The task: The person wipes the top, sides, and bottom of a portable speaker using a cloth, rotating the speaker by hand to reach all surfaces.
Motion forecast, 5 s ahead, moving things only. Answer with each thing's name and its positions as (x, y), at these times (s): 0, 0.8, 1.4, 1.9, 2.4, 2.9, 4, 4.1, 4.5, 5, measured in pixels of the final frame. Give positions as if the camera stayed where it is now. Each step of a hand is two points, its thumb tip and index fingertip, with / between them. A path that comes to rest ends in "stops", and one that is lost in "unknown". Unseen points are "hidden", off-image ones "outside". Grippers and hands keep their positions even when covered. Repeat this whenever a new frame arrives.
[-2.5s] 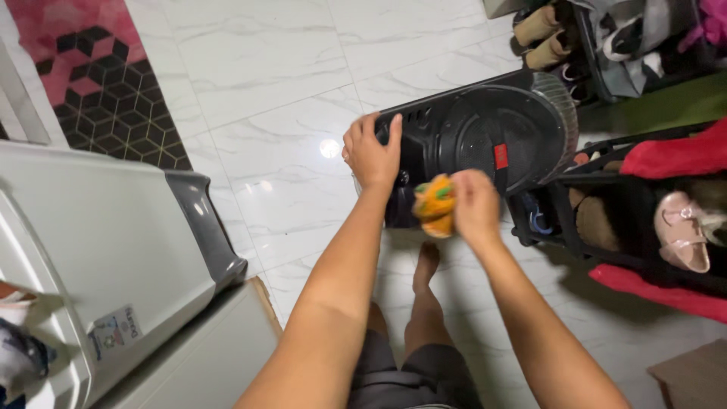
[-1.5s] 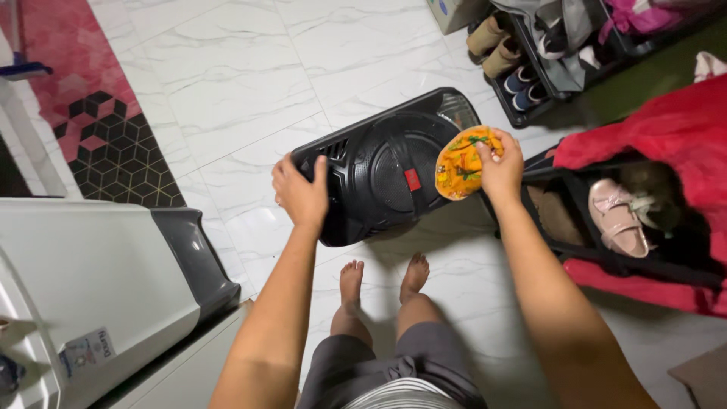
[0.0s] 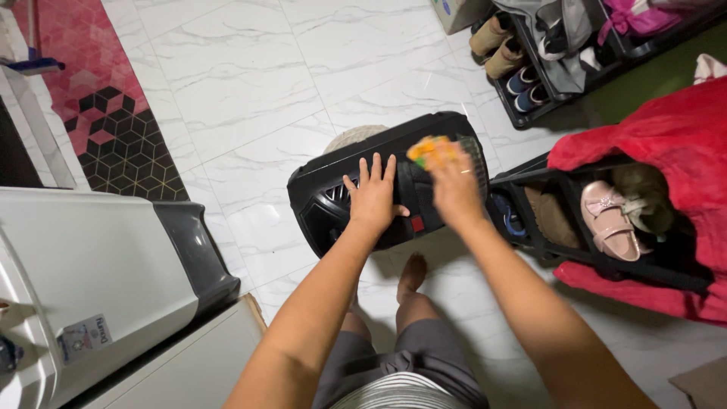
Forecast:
black portable speaker: (389, 185) (397, 189) (391, 193) (372, 175) (368, 181) (387, 193) (403, 204) (403, 204) (403, 204) (419, 207)
orange patterned cloth: (432, 152) (487, 149) (482, 174) (467, 164) (475, 151) (448, 155) (619, 147) (640, 138) (575, 147) (398, 198)
small red-pink brush: hidden hidden hidden hidden hidden hidden outside outside outside (479, 171)
left hand: (405, 217)/(391, 156) (422, 229)/(413, 159) (323, 179)/(299, 202) (309, 173)/(288, 183) (355, 181)/(300, 154) (394, 219)/(361, 161) (613, 170)/(618, 167) (635, 161)/(627, 166) (571, 162)/(565, 144) (386, 165)/(374, 174)
right hand: (439, 176)/(429, 151) (491, 161)/(496, 144) (473, 154)/(480, 153) (458, 143)/(466, 141) (469, 146)/(483, 142) (441, 178)/(443, 160) (679, 146)/(692, 128) outside outside (472, 173)/(472, 149)

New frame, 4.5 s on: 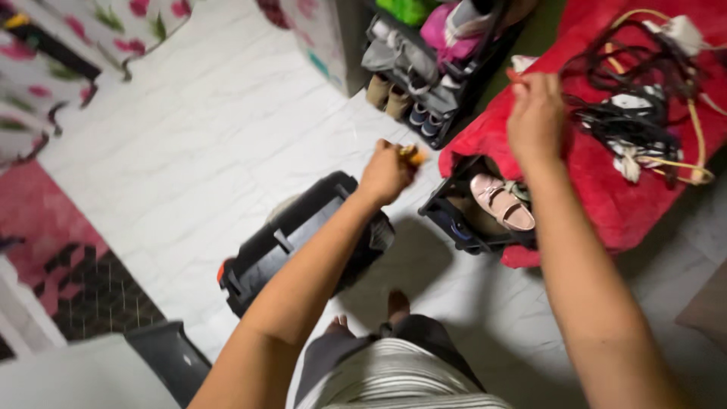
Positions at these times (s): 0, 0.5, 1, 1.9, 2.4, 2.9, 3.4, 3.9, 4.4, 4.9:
black portable speaker: (301, 244) (307, 245) (308, 242) (307, 237) (274, 218) (256, 231) stops
orange patterned cloth: (411, 156) (297, 243) (279, 303) (257, 289) (244, 248) (272, 284) (277, 280) stops
small red-pink brush: (520, 78) (362, 197) (385, 185) (372, 147) (271, 233) (249, 230) (243, 249) (236, 247) (231, 251) (236, 248)
left hand: (412, 168)/(405, 156) (273, 220)/(272, 230) (267, 281)/(238, 299) (257, 278)/(248, 272) (236, 230)/(219, 233) (270, 268)/(224, 245) (265, 263)/(228, 243) stops
right hand: (514, 88)/(517, 88) (358, 201)/(353, 181) (379, 186)/(382, 167) (369, 150)/(381, 146) (283, 234)/(262, 215) (255, 235)/(244, 213) (255, 249)/(255, 244) (237, 247)/(240, 242) stops

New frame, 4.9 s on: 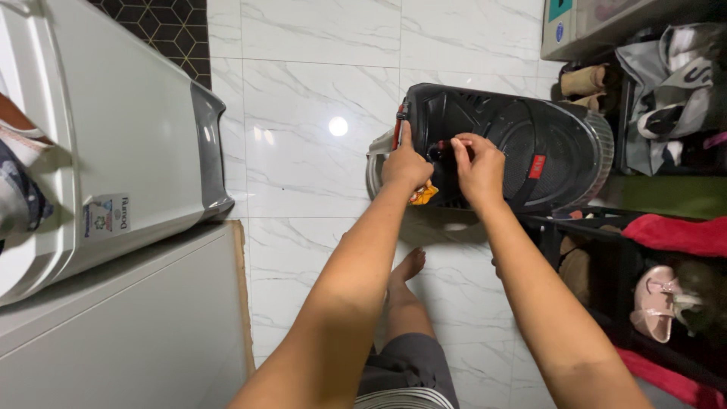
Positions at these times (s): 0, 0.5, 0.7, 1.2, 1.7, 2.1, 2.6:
small red-pink brush: (457, 143) (454, 152) (452, 162) (448, 157) (449, 150) (448, 164) (507, 126)
right hand: (454, 141)/(456, 142) (450, 151)/(453, 150) (448, 161)/(449, 161) (444, 160)/(448, 155) (451, 166)/(450, 157) (447, 165)/(447, 163) (488, 133)/(507, 122)

